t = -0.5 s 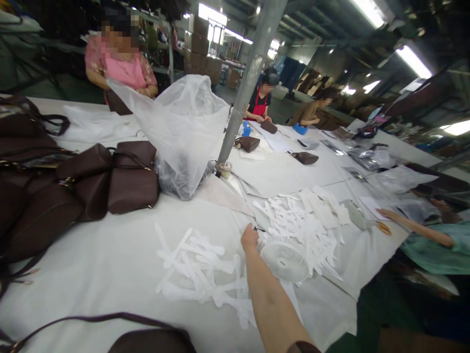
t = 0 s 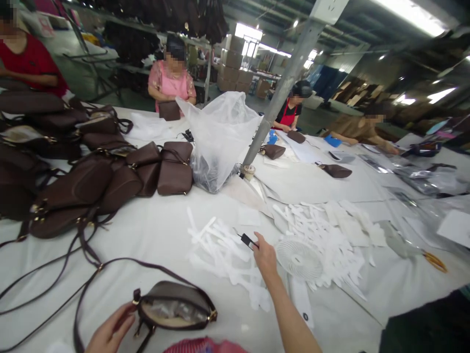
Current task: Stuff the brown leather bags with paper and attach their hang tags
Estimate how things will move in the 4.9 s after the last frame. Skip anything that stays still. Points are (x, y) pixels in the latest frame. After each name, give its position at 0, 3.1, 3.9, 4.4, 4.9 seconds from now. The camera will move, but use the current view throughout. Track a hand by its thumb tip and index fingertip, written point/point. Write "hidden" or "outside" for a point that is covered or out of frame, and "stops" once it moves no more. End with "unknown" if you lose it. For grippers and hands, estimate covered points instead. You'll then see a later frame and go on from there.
brown leather crossbody bag with gold charm: (175, 308) (225, 282) stops
black hang tag with string: (248, 240) (205, 344) stops
black hang tag with string: (250, 243) hidden hidden hidden (232, 316)
left hand: (132, 320)/(134, 309) outside unknown

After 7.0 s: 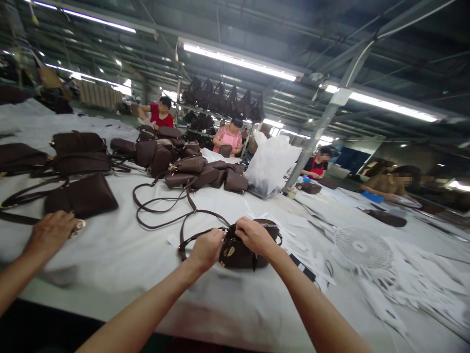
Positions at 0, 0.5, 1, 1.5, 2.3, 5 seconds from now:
black hang tag with string: (255, 261) hidden hidden hidden hidden (224, 258)
left hand: (219, 241)/(222, 242) (227, 241)/(233, 233) (227, 239)/(230, 233) (227, 234)/(230, 232) (219, 230)/(220, 235) (218, 238)/(215, 243)
right hand: (238, 230)/(237, 235) (238, 226)/(239, 230) (235, 222)/(237, 226) (234, 221)/(235, 225) (240, 228)/(229, 224) unknown

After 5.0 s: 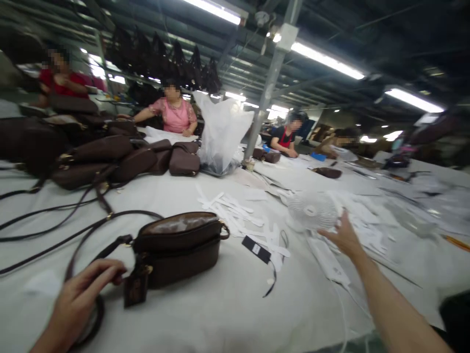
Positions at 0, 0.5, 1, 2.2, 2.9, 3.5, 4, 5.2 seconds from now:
brown leather crossbody bag with gold charm: (178, 248) hidden (54, 339) outside hidden hidden hidden hidden
black hang tag with string: (136, 288) (136, 288) (136, 288) (133, 307) (133, 301) (132, 291) (130, 295) (136, 278)
left hand: (121, 264)/(125, 269) (109, 268)/(120, 270) (133, 255)/(137, 247) (125, 263)/(135, 257) (127, 260)/(133, 265) (127, 279)/(125, 290) (119, 282)/(124, 288) (125, 314)/(119, 306)

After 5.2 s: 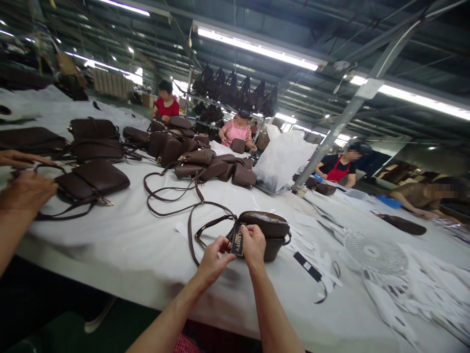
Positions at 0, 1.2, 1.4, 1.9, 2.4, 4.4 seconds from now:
brown leather crossbody bag with gold charm: (263, 235) (263, 235) (263, 235) (263, 235) (263, 235) (278, 235)
black hang tag with string: (238, 240) (233, 225) (231, 223) (229, 225) (228, 226) (225, 248)
left hand: (234, 257)/(231, 251) (228, 243)/(229, 235) (230, 249)/(230, 232) (222, 242)/(224, 232) (222, 243)/(223, 230) (212, 256)/(215, 251)
right hand: (242, 225)/(243, 232) (233, 224)/(232, 232) (232, 222)/(229, 231) (235, 230)/(238, 226) (228, 230)/(227, 231) (269, 230)/(270, 225)

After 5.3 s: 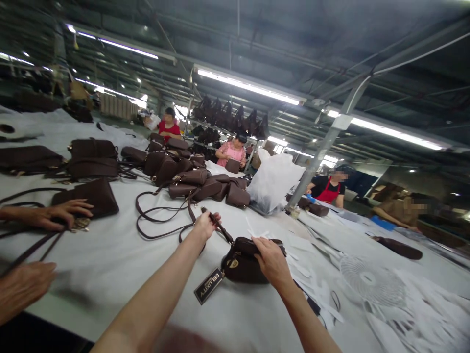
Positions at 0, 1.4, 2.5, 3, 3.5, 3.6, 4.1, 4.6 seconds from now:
brown leather crossbody bag with gold charm: (252, 261) (226, 257) (224, 258) (225, 257) (223, 257) (224, 255) (226, 252) (229, 252)
black hang tag with string: (209, 285) (188, 283) (187, 282) (186, 282) (187, 282) (187, 280) (191, 279) (197, 281)
right hand: (259, 254)/(250, 240) (281, 263)/(269, 252) (235, 219)/(230, 220) (249, 217)/(249, 222) (241, 216)/(236, 194) (240, 215)/(229, 199) (246, 210)/(243, 209) (250, 217)/(248, 210)

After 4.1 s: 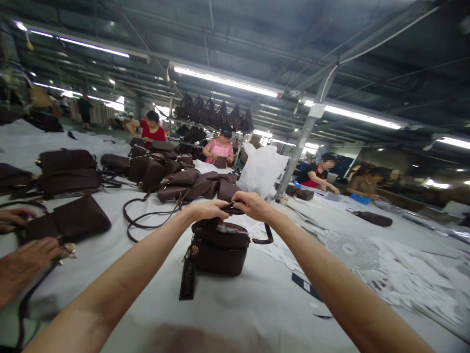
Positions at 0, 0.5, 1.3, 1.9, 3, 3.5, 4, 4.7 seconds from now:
brown leather crossbody bag with gold charm: (220, 247) (224, 247) (227, 244) (224, 251) (213, 258) (217, 258) (218, 255) (221, 254)
black hang tag with string: (188, 279) (195, 280) (199, 276) (190, 289) (182, 298) (185, 296) (187, 298) (188, 298)
white paper strip: hidden hidden hidden (265, 253) (234, 250) (230, 243) (222, 222) (234, 223)
left hand: (227, 219)/(232, 216) (231, 221)/(231, 220) (224, 207)/(216, 208) (225, 212)/(219, 212) (223, 216)/(226, 215) (229, 227)/(233, 203) (226, 210)/(226, 218) (230, 213)/(231, 223)

